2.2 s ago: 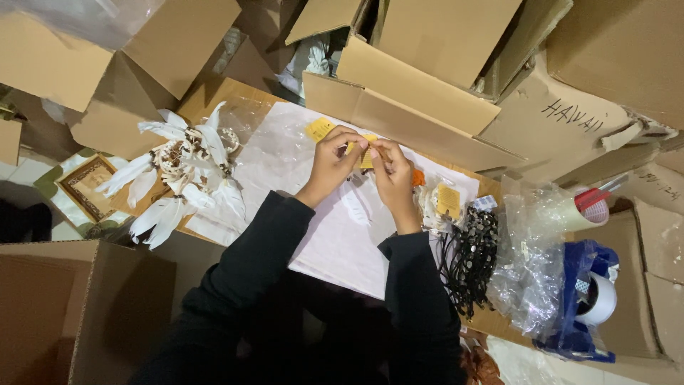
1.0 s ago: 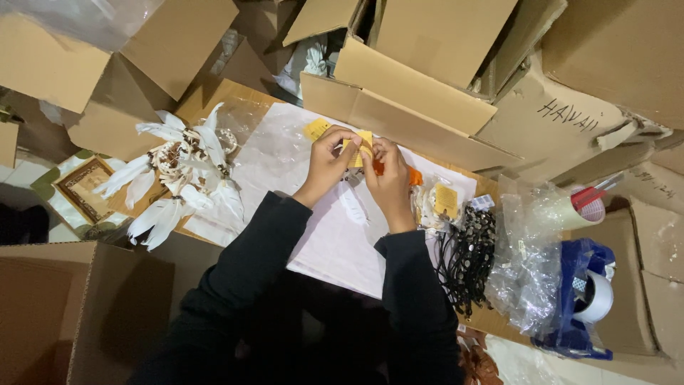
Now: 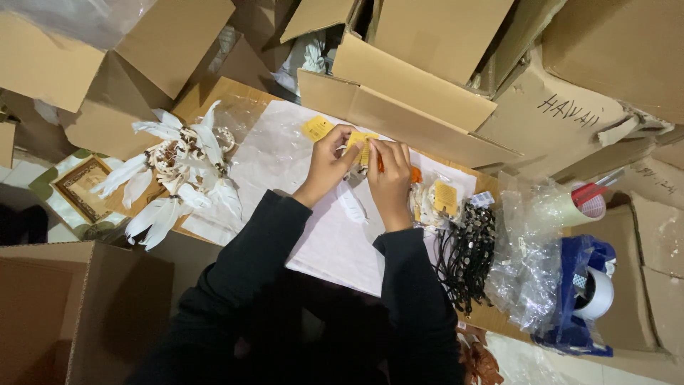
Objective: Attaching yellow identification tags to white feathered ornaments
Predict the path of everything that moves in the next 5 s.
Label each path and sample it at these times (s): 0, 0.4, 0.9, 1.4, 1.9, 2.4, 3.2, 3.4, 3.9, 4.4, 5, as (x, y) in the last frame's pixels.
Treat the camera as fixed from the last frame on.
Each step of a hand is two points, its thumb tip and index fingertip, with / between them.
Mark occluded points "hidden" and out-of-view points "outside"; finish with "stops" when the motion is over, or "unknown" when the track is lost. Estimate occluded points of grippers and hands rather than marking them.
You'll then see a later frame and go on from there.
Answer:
yellow paper tag: (359, 147) (363, 144) (363, 144) (365, 144) (367, 144) (366, 147) (358, 160) (356, 164) stops

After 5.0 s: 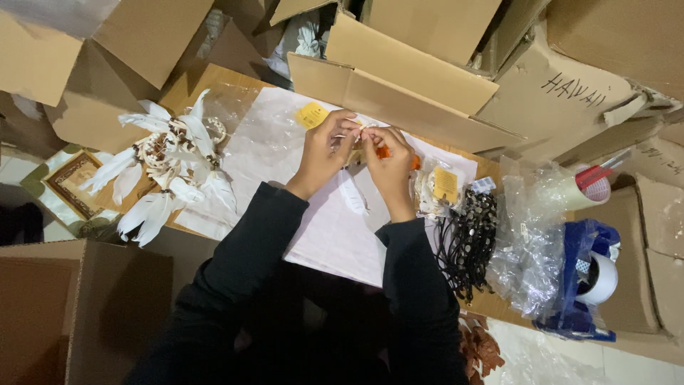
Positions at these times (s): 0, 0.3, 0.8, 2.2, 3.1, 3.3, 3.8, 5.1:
yellow paper tag: (354, 156) (355, 157) (356, 157) (354, 149) (353, 140) stops
white feathered dreamcatcher ornament: (349, 170) (348, 166) (347, 163) (342, 160) (339, 158) (339, 158) (342, 157) (347, 161)
left hand: (354, 133)/(354, 115) (354, 128)/(353, 118) (357, 134)/(354, 123) (345, 120)/(336, 117) (340, 120)/(331, 118) (342, 120)/(333, 120) (340, 120)/(333, 121) (355, 127)/(342, 129)
right hand: (366, 136)/(364, 131) (363, 137)/(361, 133) (362, 137)/(359, 129) (364, 136)/(357, 123) (362, 150)/(366, 144) (367, 145)/(372, 137) (368, 145)/(365, 139) (365, 136)/(362, 127)

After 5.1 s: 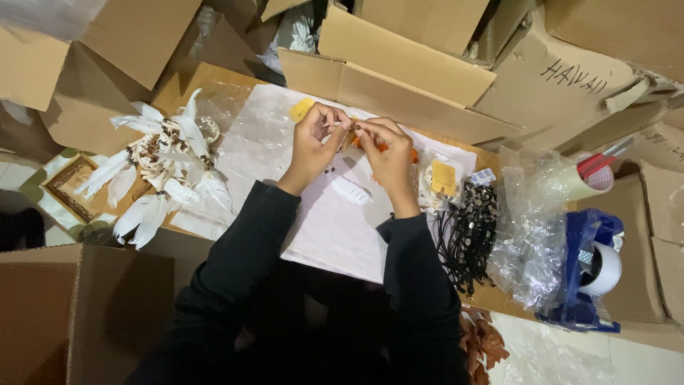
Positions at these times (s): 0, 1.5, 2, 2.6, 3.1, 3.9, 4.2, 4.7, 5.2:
yellow paper tag: (351, 137) (353, 146) (349, 153) (350, 158) (356, 149) (366, 153) (364, 152) (361, 157) (356, 147)
white feathered dreamcatcher ornament: (341, 157) (343, 160) (341, 163) (340, 164) (348, 155) (348, 155) (345, 154) (344, 157) (354, 166)
left hand: (348, 123)/(335, 125) (350, 140)/(348, 118) (350, 134)/(343, 120) (351, 142)/(346, 125) (368, 153)/(359, 124) (363, 149)/(363, 134) (360, 143)/(361, 131) (365, 149)/(360, 134) (366, 153)/(353, 134)
right hand: (358, 131)/(356, 123) (359, 131)/(359, 122) (354, 137)/(355, 134) (352, 141)/(357, 133) (365, 132)/(364, 122) (383, 117)/(382, 120) (381, 117)/(378, 116) (376, 121)/(376, 113) (373, 123)/(373, 115)

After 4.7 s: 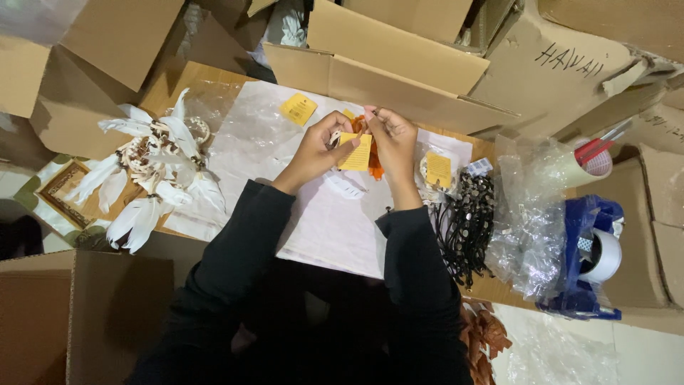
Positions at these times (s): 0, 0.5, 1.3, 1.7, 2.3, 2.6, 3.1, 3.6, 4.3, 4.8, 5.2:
yellow paper tag: (354, 151) (349, 140) (360, 151) (361, 152) (358, 155) (357, 155) (360, 156) (358, 148) (351, 131) (350, 134) (351, 128)
white feathered dreamcatcher ornament: (337, 151) (348, 159) (341, 160) (340, 161) (338, 157) (339, 157) (340, 155) (337, 149) (341, 131) (337, 120) (332, 130)
left hand: (357, 142)/(351, 127) (359, 146)/(345, 127) (358, 142)/(351, 142) (354, 151)/(347, 150) (354, 151)/(346, 145) (357, 152)/(351, 129) (358, 154)/(358, 134) (356, 144)/(353, 125) (340, 130)/(347, 131) (335, 128)/(339, 140) (335, 126)/(340, 133)
right hand: (368, 113)/(367, 105) (365, 115)/(365, 106) (374, 110)/(374, 102) (376, 109)/(375, 101) (368, 115)/(368, 106) (370, 116)/(370, 108) (376, 111)/(377, 101) (383, 106)/(384, 99) (382, 111)/(378, 103) (381, 114)/(372, 110) (380, 112)/(371, 106)

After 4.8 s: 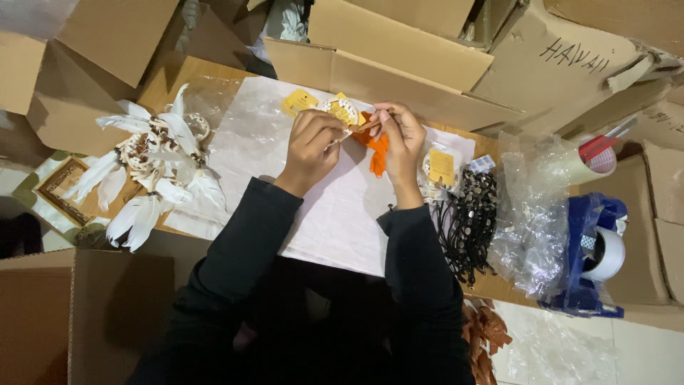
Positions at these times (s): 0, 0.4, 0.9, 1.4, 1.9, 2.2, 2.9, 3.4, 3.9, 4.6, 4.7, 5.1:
yellow paper tag: (353, 132) (354, 125) (364, 136) (375, 145) (364, 147) (362, 139) (360, 138) (361, 143) (357, 148) stops
white feathered dreamcatcher ornament: (340, 117) (335, 128) (344, 146) (347, 147) (340, 147) stops
left hand: (338, 125)/(342, 137) (338, 123)/(343, 130) (366, 139)/(359, 141) (366, 140)/(361, 133) (351, 127)/(346, 117) (342, 115)/(334, 109) (337, 112)/(341, 104) (360, 136)/(360, 121) (364, 145)/(360, 130) (362, 142)/(360, 126) (362, 140)/(360, 123) (363, 142)/(361, 117)
right hand: (384, 111)/(376, 106) (383, 109)/(375, 103) (385, 104)/(379, 98) (398, 103)/(394, 96) (384, 104)/(386, 92) (365, 117)/(375, 102) (362, 115)/(361, 111) (361, 117)/(361, 119) (360, 115)/(358, 126) (364, 109)/(361, 125) stops

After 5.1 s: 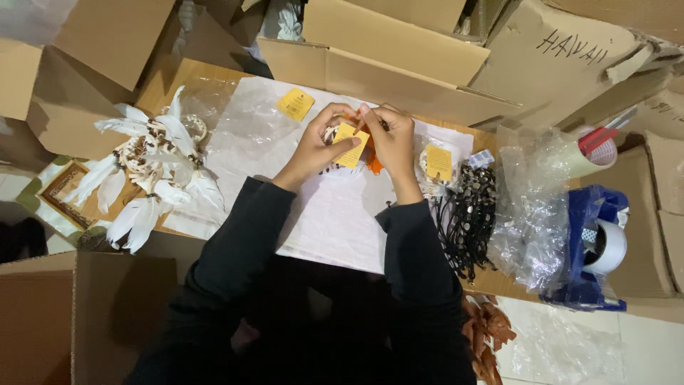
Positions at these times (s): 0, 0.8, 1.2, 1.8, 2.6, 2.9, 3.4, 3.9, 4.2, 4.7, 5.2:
left hand: (358, 140)/(356, 114) (359, 148)/(359, 129) (358, 144)/(354, 126) (358, 144)/(354, 126) (358, 143)/(353, 124) (359, 145)/(354, 125) (357, 140)/(351, 122) (359, 142)/(353, 123) (356, 139)/(348, 119) stops
right hand: (359, 106)/(355, 120) (358, 109)/(357, 128) (361, 105)/(355, 113) (359, 113)/(357, 110) (372, 103)/(375, 93) (376, 103)/(379, 93) (361, 119)/(368, 100) (366, 114)/(377, 98) (352, 121)/(352, 114) (362, 107)/(364, 109) (363, 106)/(365, 107)

